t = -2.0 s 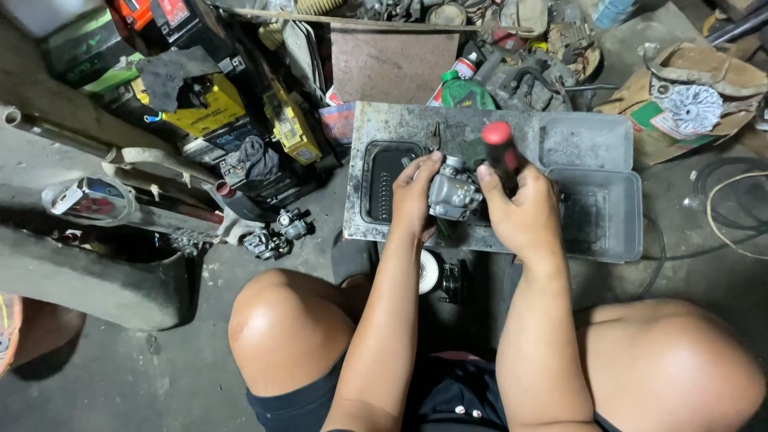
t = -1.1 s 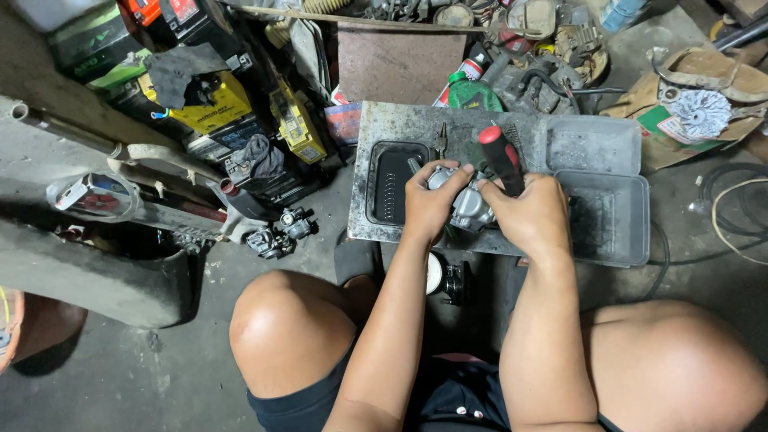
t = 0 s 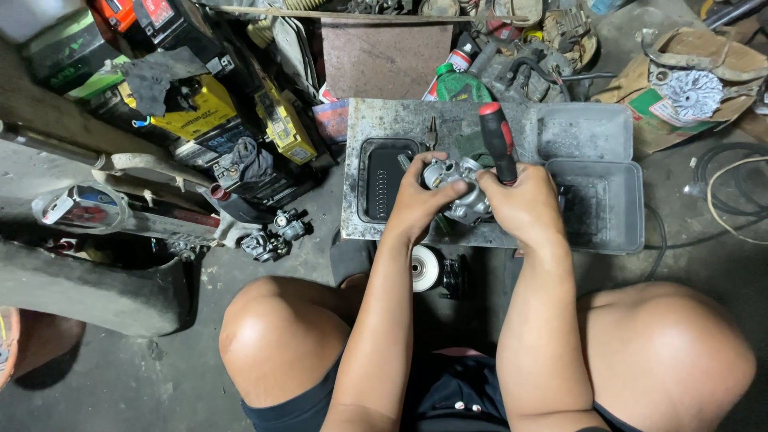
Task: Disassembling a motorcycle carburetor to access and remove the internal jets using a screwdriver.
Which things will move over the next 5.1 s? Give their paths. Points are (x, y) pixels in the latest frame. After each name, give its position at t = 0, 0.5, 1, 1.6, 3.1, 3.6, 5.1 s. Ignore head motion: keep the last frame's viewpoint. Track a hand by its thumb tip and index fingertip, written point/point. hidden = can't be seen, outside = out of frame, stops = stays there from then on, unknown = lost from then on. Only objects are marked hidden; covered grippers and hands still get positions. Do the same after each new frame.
silver carburetor body with orange floats: (456, 186) (459, 180) (452, 177) (414, 163) (363, 157) (377, 160) (430, 174)
gray metal float bowl: (468, 202) (465, 189) (457, 187) (413, 171) (357, 166) (363, 169) (490, 151)
red and black screwdriver: (499, 144) (511, 144) (500, 142) (495, 130) (424, 164) (447, 166) (447, 166)
left hand: (470, 189)/(447, 159) (485, 211)/(456, 155) (478, 206)/(450, 150) (416, 170)/(398, 132) (322, 166)/(335, 134) (316, 164)/(359, 135) (393, 153)/(418, 141)
right hand: (486, 178)/(488, 191) (492, 176)/(491, 188) (488, 172)/(484, 185) (474, 155)/(472, 167) (419, 186)/(431, 186) (461, 195)/(471, 185) (517, 149)/(507, 139)

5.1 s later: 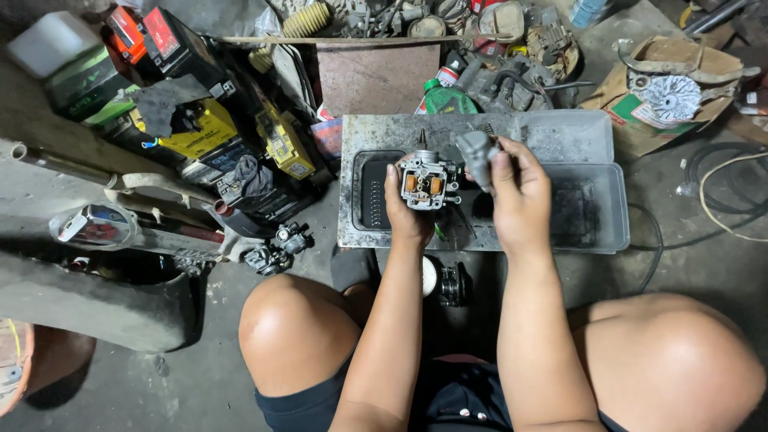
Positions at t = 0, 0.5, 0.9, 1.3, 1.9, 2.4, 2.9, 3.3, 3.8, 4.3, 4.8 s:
silver carburetor body with orange floats: (425, 182) (403, 184) (362, 180) (333, 181) (336, 181) (367, 180) (417, 211) (432, 208) (429, 170) (392, 169) (371, 173)
gray metal float bowl: (478, 157) (479, 162) (462, 161) (413, 184) hidden hidden hidden hidden hidden hidden hidden
left hand: (389, 164)/(412, 152) (359, 172)/(384, 152) (319, 181)/(342, 168) (292, 188)/(319, 184) (287, 185)/(307, 162) (319, 166)/(353, 144) (374, 162)/(425, 170) (378, 158)/(432, 170) (454, 203)/(413, 133) (418, 171)/(374, 142) (398, 170)/(365, 146)
right hand: (503, 155)/(493, 146) (504, 152)/(486, 157) (477, 151)/(473, 146) (417, 182)/(424, 173) (400, 209)/(400, 187) (382, 188)/(387, 157) (431, 186)/(427, 167) (458, 194)/(446, 179) (455, 175)/(452, 149) (425, 179)/(425, 155) (431, 213)/(439, 201)

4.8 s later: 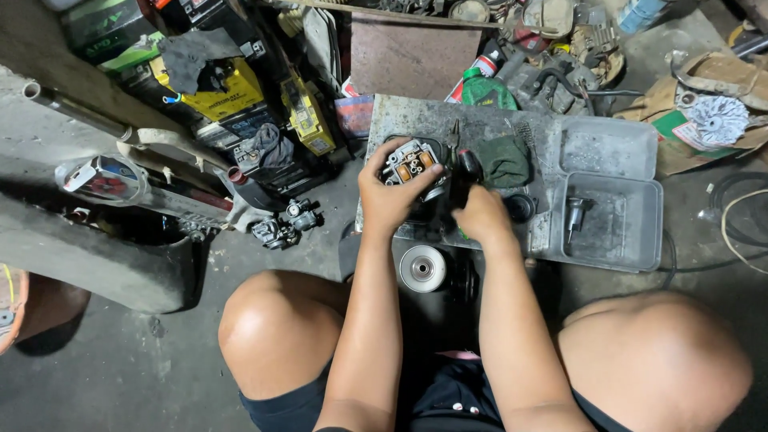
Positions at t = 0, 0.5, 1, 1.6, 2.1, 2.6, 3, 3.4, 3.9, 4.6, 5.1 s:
silver carburetor body with orange floats: (412, 167) (416, 168) (447, 183) (487, 209) (499, 213) (492, 207) (486, 198) (483, 198) stops
red and black screwdriver: (472, 169) (472, 169) (482, 177) (649, 152) (649, 178) (637, 181) (616, 179) (607, 185) (598, 189) (598, 190) (594, 194)
left hand: (442, 168)/(409, 137) (446, 171)/(413, 138) (476, 195)/(454, 154) (511, 227)/(503, 184) (521, 228)/(518, 191) (518, 224)/(510, 186) (512, 214)/(499, 176) (509, 207)/(495, 174) (504, 204)/(494, 172) stops
right hand: (457, 213)/(466, 201) (484, 204)/(494, 191) (501, 204)/(499, 190) (621, 182)/(587, 165) (625, 197)/(582, 184) (599, 195)/(567, 182) (539, 176)/(547, 179) (537, 176)/(540, 185) (524, 182)/(529, 185) (525, 185)/(527, 188) (523, 194)/(526, 179)

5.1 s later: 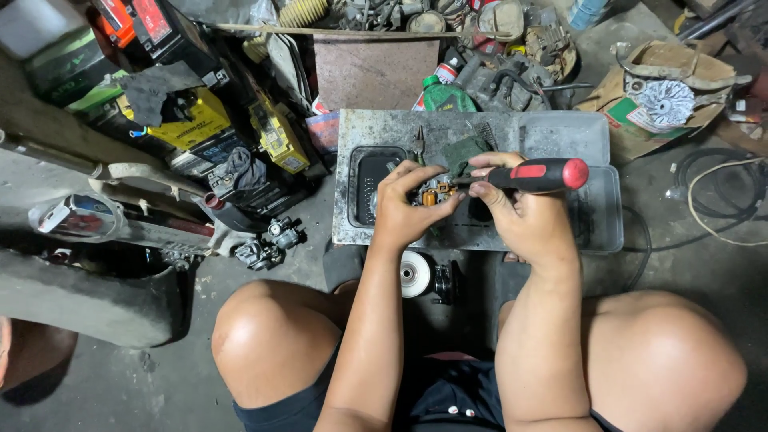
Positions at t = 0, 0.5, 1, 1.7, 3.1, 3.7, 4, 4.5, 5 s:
silver carburetor body with orange floats: (434, 192) (436, 192) (435, 190) (433, 190) (446, 202) (460, 208) (465, 208) stops
red and black screwdriver: (532, 176) (526, 180) (531, 173) (531, 164) (526, 155) (540, 158) (539, 156) (551, 149) (545, 148)
left hand: (457, 198)/(445, 172) (459, 196)/(443, 171) (459, 196)/(444, 170) (453, 189)/(443, 169) (452, 188)/(456, 177) (464, 191)/(468, 180) (471, 192)/(475, 181) stops
right hand: (469, 183)/(471, 169) (465, 185)/(480, 175) (471, 175)/(492, 167) (472, 174)/(488, 162) (480, 174)/(477, 159) (486, 175)/(491, 166) (496, 181)/(518, 162) (512, 178)/(512, 150) (511, 176)/(519, 148)

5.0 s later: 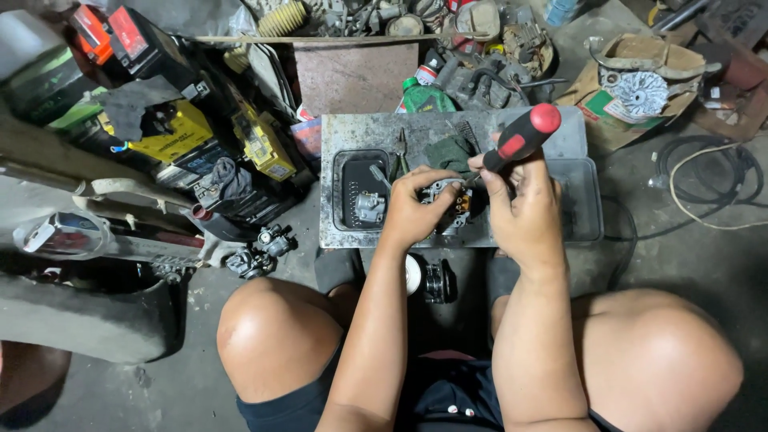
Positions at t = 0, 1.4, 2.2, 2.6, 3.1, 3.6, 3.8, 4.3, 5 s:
silver carburetor body with orange floats: (449, 202) (416, 191) (399, 186) (402, 187) (411, 194) (421, 198) (427, 198) (435, 200) (437, 200)
red and black screwdriver: (518, 139) (515, 130) (429, 174) (422, 158) stops
left hand: (454, 188)/(458, 177) (419, 175)/(422, 164) (395, 169)/(400, 158) (400, 173)/(405, 163) (410, 176)/(416, 165) (419, 178)/(427, 166) (424, 181)/(432, 168) (432, 181)/(440, 168) (434, 182)/(442, 171)
right hand: (487, 168)/(493, 140) (466, 146)/(478, 115) (438, 205)/(435, 194) (424, 161)/(417, 158) (420, 174)/(416, 172) (428, 178)/(428, 174) (436, 180)/(431, 172) (443, 183)/(443, 172) (449, 181)/(442, 178)

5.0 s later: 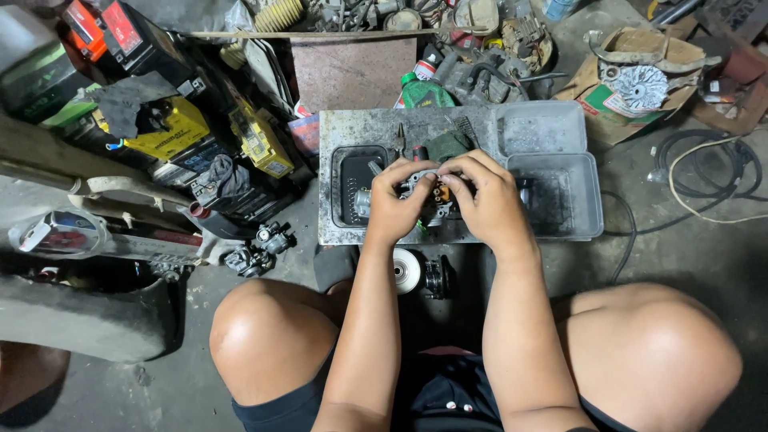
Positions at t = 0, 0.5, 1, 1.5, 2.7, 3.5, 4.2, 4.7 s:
silver carburetor body with orange floats: (433, 196) (439, 196) (446, 195) (454, 197) (442, 199) (446, 201) (437, 199) (436, 206)
left hand: (431, 178)/(439, 167) (437, 177)/(446, 167) (444, 175)/(454, 166) (453, 176)/(462, 168) (446, 178)/(453, 169) (444, 180)/(452, 171) (432, 177)/(444, 170) (410, 183)/(432, 169)
right hand: (446, 177)/(438, 174) (448, 177)/(446, 174) (481, 164)/(475, 164) (483, 174)/(483, 151) (460, 179)/(454, 173) (456, 185)/(457, 179) (493, 163)/(490, 161) (501, 167)/(491, 161)

